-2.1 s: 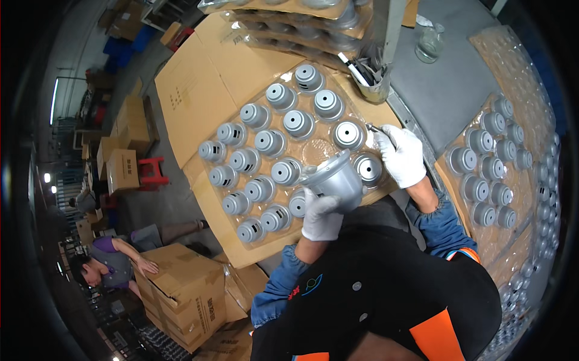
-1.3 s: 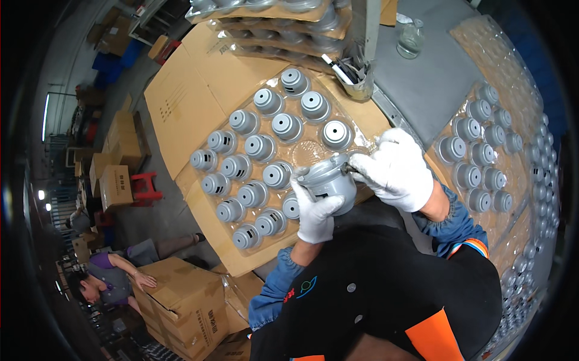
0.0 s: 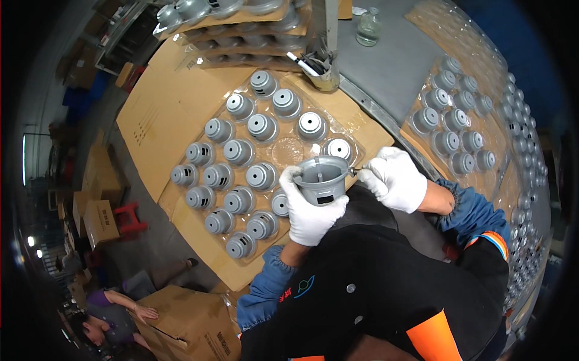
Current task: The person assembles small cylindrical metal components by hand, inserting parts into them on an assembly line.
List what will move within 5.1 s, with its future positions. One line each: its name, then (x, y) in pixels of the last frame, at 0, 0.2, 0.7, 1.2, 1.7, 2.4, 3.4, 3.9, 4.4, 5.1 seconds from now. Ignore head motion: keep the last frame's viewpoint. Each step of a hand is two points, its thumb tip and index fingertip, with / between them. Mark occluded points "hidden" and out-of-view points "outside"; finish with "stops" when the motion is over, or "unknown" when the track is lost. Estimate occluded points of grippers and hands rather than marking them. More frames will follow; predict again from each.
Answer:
silver cylindrical metal housing: (322, 180) (323, 187) (327, 209) (321, 230) (320, 217) (288, 148) (284, 151) stops
silver cylindrical metal housing: (311, 125) (311, 125) (311, 125) (311, 125) (311, 125) (311, 125) (311, 125) (312, 122) (322, 167) (313, 193)
small metal hand tool: (358, 171) (358, 179) (384, 156) (375, 156) (372, 155) (372, 141) (386, 145) (387, 126) (326, 114) (316, 136)
left hand: (343, 198)/(301, 169) (344, 203)/(302, 175) (341, 216)/(308, 180) (318, 236)/(318, 192) (318, 224)/(316, 182) (294, 161)/(283, 139) (376, 150)/(379, 140) (315, 131)/(298, 111) (340, 175)/(295, 140) (333, 206)/(295, 165)
right hand: (360, 179)/(367, 176) (359, 180)/(370, 194) (383, 163)/(379, 177) (372, 159)/(379, 162) (369, 159)/(376, 161) (376, 146)/(371, 146) (391, 149)/(389, 153) (389, 125)/(384, 126) (329, 122)/(326, 123) (319, 146)/(317, 141)

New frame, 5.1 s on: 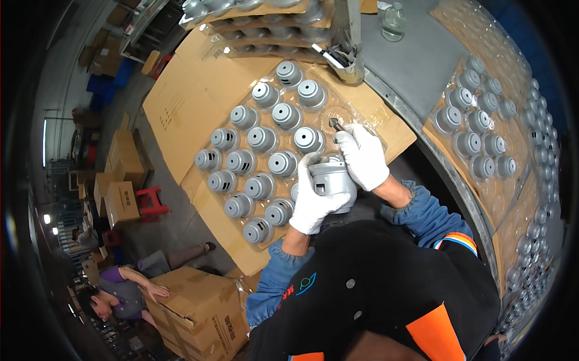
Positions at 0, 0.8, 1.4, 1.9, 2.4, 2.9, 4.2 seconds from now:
silver cylindrical metal housing: (331, 182) (320, 194) (324, 191) (331, 193) (334, 192) (328, 184) (365, 208)
small metal hand tool: (337, 126) (341, 173) (348, 178) (358, 181) (363, 182) (366, 189) (411, 146)
left hand: (350, 197)/(316, 154) (338, 206)/(304, 165) (345, 204)/(308, 169) (349, 207)/(317, 178) (353, 205)/(323, 179) (344, 197)/(325, 192) (375, 226)/(353, 179)
right hand: (340, 136)/(338, 132) (351, 180)/(350, 166) (371, 188)/(357, 172) (380, 192)/(380, 187) (368, 188)/(379, 194) (373, 182)/(383, 200) (411, 153)/(413, 148)

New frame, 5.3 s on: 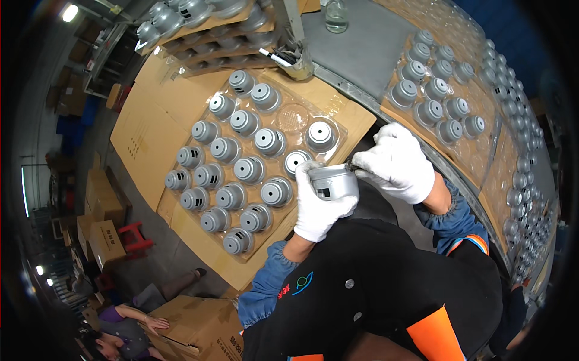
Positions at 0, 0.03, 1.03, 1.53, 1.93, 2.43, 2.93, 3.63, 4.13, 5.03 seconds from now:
silver cylindrical metal housing: (334, 186) (334, 186) (331, 173) (326, 159) (288, 110) (290, 115) stops
silver cylindrical metal housing: (194, 199) (194, 199) (194, 199) (194, 199) (194, 199) (194, 199) (184, 208) (251, 209) (276, 208) (326, 189)
small metal hand tool: (353, 167) (353, 167) (367, 116) (362, 107) (358, 107) (360, 104) (295, 138) (274, 243) (318, 165) (331, 134)
left hand: (355, 198)/(320, 165) (355, 198)/(320, 165) (350, 186)/(316, 154) (335, 165)/(309, 137) (298, 119)/(281, 98) (232, 132)/(221, 123) (192, 206)/(176, 205) (234, 211)/(242, 199) (294, 211)/(258, 197) (348, 202)/(293, 167)
right hand: (362, 177)/(359, 163) (362, 177)/(359, 163) (366, 135)/(366, 133) (361, 109)/(371, 114) (357, 110)/(364, 112) (363, 107)/(366, 110) (300, 141)/(296, 140) (278, 242)/(285, 246) (321, 172)/(317, 165) (335, 139)/(326, 131)

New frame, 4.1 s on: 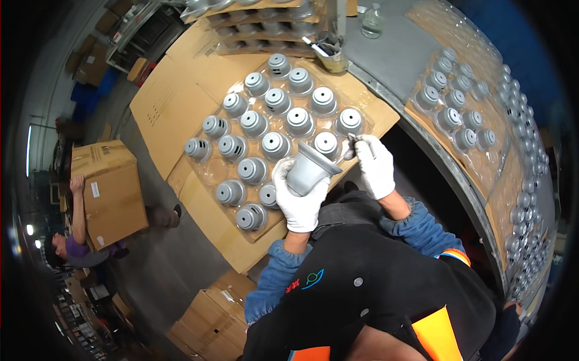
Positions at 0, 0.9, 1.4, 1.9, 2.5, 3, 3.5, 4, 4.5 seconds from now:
silver cylindrical metal housing: (311, 171) (364, 155) (355, 148) (352, 151) (356, 150) (349, 145) (359, 149) (372, 158) (361, 161)
small metal hand tool: (353, 139) (369, 112) (373, 126) (369, 133) (374, 139) (377, 143) (401, 109) (392, 115) (390, 122)
left hand: (325, 180)/(291, 160) (378, 175)/(331, 137) (373, 165)/(322, 133) (368, 169)/(327, 136) (369, 170)/(338, 134) (365, 167)/(344, 139) (374, 171)/(333, 136) (383, 181)/(345, 145) (376, 185)/(330, 148)
right hand: (356, 145)/(351, 140) (372, 116)/(363, 109) (382, 131)/(377, 118) (391, 148)/(382, 130) (393, 149)/(395, 140) (379, 135)/(388, 155) (403, 113)/(398, 129) (391, 117)/(399, 124) (390, 126)/(393, 126)

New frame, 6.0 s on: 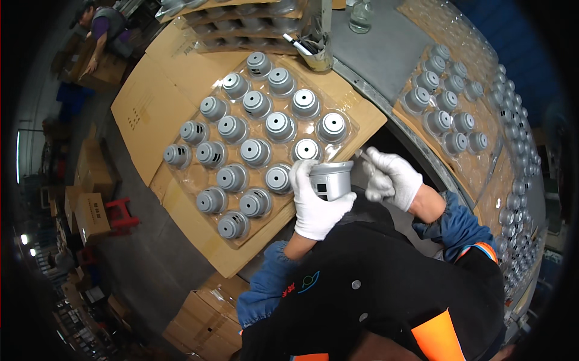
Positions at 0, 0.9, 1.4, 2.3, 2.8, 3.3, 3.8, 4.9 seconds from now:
silver cylindrical metal housing: (331, 180) (181, 176) (192, 166) (192, 178) stops
silver cylindrical metal housing: (211, 154) (211, 154) (211, 154) (302, 182) (336, 183) (338, 187) (342, 191) (328, 179)
small metal hand tool: (362, 155) (344, 145) (331, 167) (316, 131) (344, 133) (362, 169) (364, 176) (366, 180)
left hand: (347, 193)/(313, 160) (189, 179)/(163, 174) (209, 164)/(196, 146) (316, 203)/(277, 155) (363, 205)/(312, 157) (359, 204)/(318, 164) (359, 207)/(329, 167) (343, 193)/(340, 183)
right hand: (370, 147)/(372, 169) (343, 149)/(354, 151) (328, 171)/(337, 173) (319, 153)/(315, 136) (346, 143)/(345, 131) (384, 175)/(376, 166) (386, 184)/(379, 170) (372, 170)/(384, 191)

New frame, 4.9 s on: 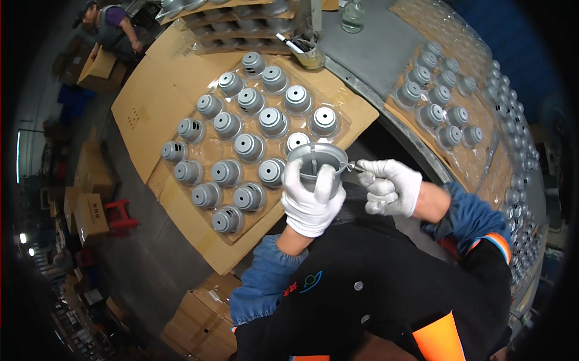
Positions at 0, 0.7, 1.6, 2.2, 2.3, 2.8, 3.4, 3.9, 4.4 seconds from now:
silver cylindrical metal housing: (318, 167) (336, 179) (339, 181) (344, 184) (343, 185) (334, 177) (347, 186) (324, 190) (310, 193)
small metal hand tool: (356, 167) (377, 127) (358, 165) (365, 170) (366, 169) (363, 166) (343, 136) (364, 129) (341, 151)
left hand: (334, 182)/(329, 168) (355, 203)/(318, 156) (355, 204)/(325, 155) (356, 206)/(335, 160) (355, 204)/(332, 160) (348, 195)/(331, 162) (360, 202)/(340, 158) (347, 214)/(306, 165) (330, 214)/(288, 171)
right hand: (362, 158)/(374, 178) (378, 131)/(380, 128) (382, 173)/(367, 160) (390, 177)/(391, 168) (388, 177)/(394, 171) (367, 160)/(379, 181) (353, 143)/(357, 137) (362, 133)/(371, 137) (342, 159)/(341, 149)

